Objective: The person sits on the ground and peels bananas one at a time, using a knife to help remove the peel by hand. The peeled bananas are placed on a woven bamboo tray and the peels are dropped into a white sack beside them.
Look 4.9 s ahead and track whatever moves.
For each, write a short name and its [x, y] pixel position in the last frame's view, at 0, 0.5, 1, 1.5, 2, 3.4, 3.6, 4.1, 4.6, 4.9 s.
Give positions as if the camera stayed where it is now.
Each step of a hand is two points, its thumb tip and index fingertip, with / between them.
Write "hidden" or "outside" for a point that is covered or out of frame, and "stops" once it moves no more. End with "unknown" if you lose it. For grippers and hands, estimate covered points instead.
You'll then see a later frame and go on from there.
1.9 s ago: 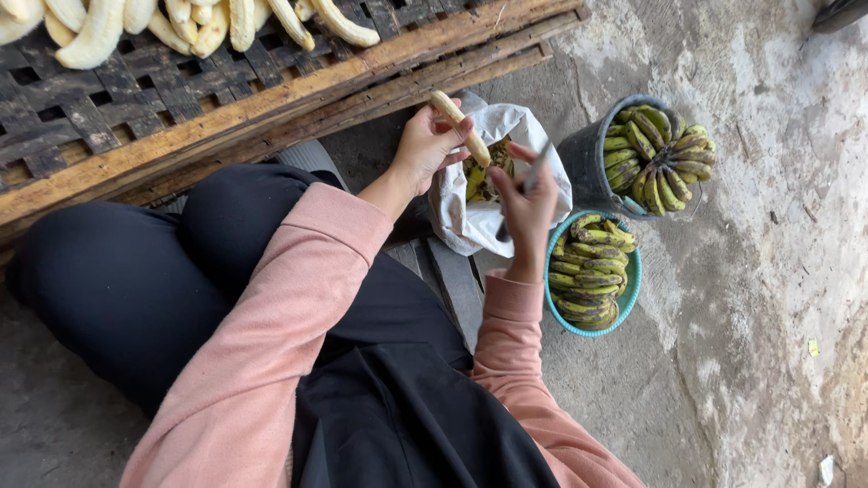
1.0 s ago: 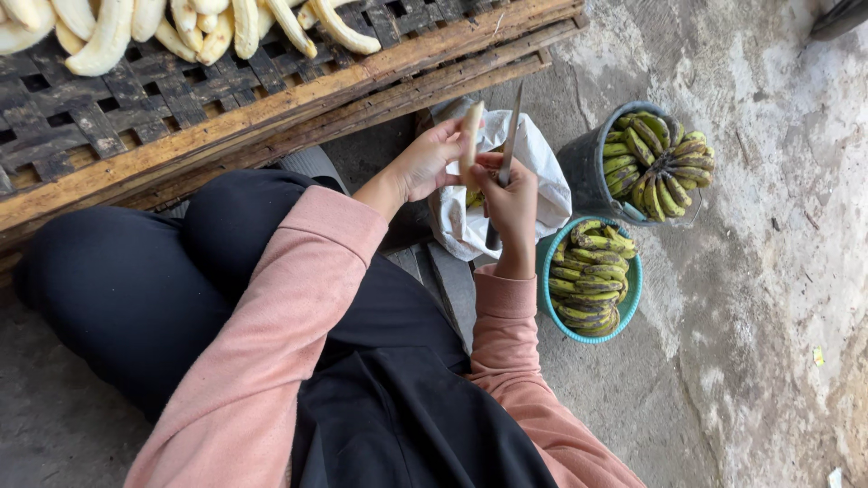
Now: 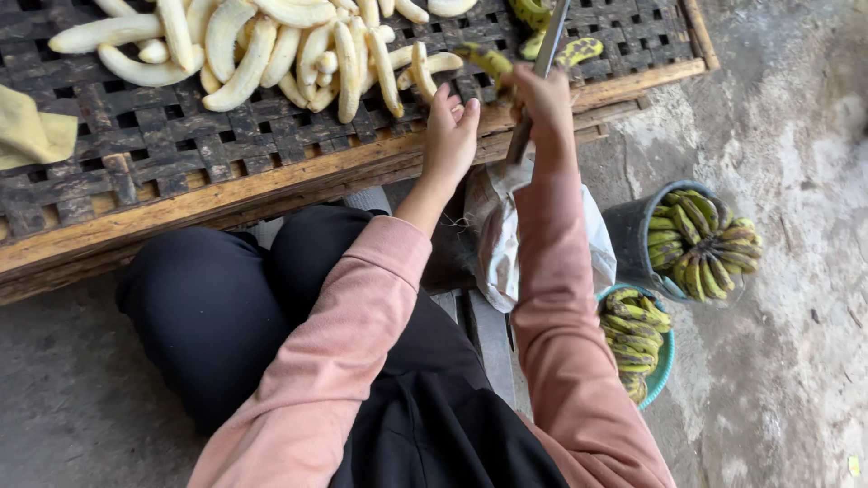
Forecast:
kitchen knife: [541, 70] [554, 132] [568, 202] [555, 245] [555, 242] [547, 239] [551, 240] [561, 241] [569, 234] [578, 239]
small yellow-green banana: [490, 62] [525, 165] [539, 193] [543, 179] [515, 157] [516, 208] [519, 214] [530, 217] [536, 221] [541, 226]
left hand: [476, 101]/[454, 84] [526, 176]/[529, 147] [536, 189]/[551, 178] [550, 180]/[558, 156] [524, 141]/[530, 137] [526, 195]/[526, 196] [525, 200]/[527, 206] [544, 235]/[538, 213] [540, 244]/[533, 219] [547, 225]/[546, 204]
right hand: [507, 76]/[510, 74] [548, 214]/[580, 183] [574, 209]/[556, 204] [580, 223]/[548, 228] [552, 246]/[568, 217] [533, 226]/[531, 223] [540, 224]/[535, 223] [552, 229]/[545, 221] [558, 224]/[548, 223] [567, 228]/[553, 227]

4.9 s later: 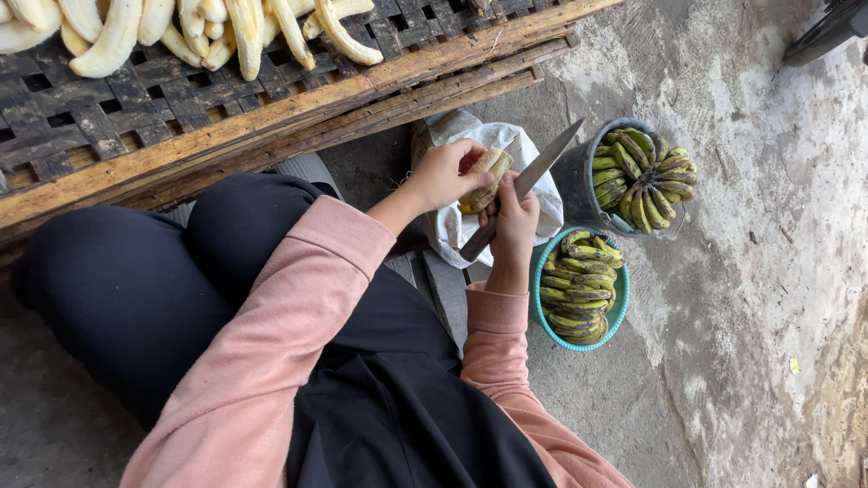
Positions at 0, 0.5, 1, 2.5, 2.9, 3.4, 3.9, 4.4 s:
kitchen knife: [523, 186] [561, 202] outside [460, 111] [506, 161] [505, 236] [468, 180] [535, 199]
small yellow-green banana: [487, 178] [449, 146] [247, 35] [270, 65] stops
small yellow-green banana: hidden hidden outside [457, 104] [475, 145] [446, 107] [475, 114] [476, 159]
left hand: [492, 175]/[489, 155] [455, 125]/[462, 121] outside [451, 106]/[453, 86] [480, 144]/[491, 129] [458, 108]/[453, 93] [469, 114]/[479, 86] [473, 148]/[491, 152]
right hand: [512, 176]/[499, 177] [553, 188]/[544, 188] outside [459, 132]/[485, 98] [527, 150]/[497, 146] [518, 191]/[525, 189] [469, 198]/[478, 153] [549, 167]/[552, 137]

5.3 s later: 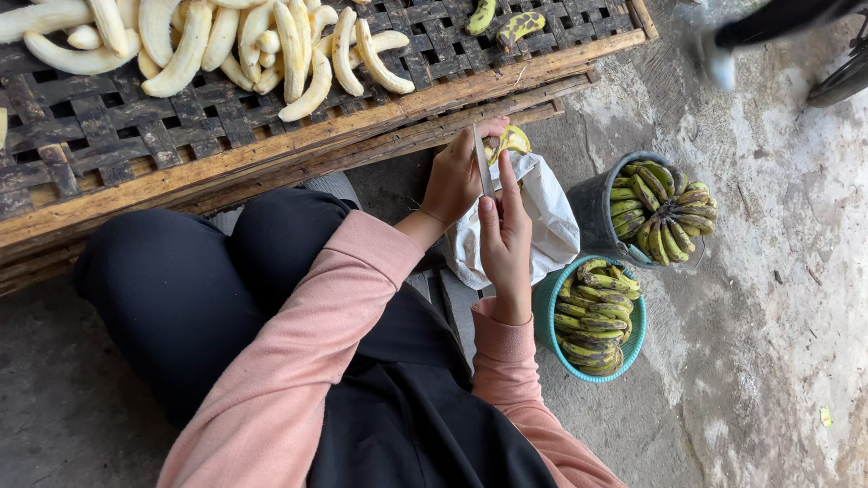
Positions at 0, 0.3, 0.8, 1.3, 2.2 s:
kitchen knife: [486, 179] [515, 191] [556, 204] [546, 156] [531, 180]
small yellow-green banana: [499, 141] [494, 144] [488, 146] [508, 158] [504, 168]
left hand: [500, 150]/[496, 131] [490, 147]/[495, 127] [498, 148]/[500, 125] [513, 174]/[513, 140] [512, 168]/[503, 158]
right hand: [483, 197]/[508, 154] [531, 184]/[513, 175] [541, 188]/[547, 178] [531, 142]/[525, 147] [518, 176]/[510, 181]

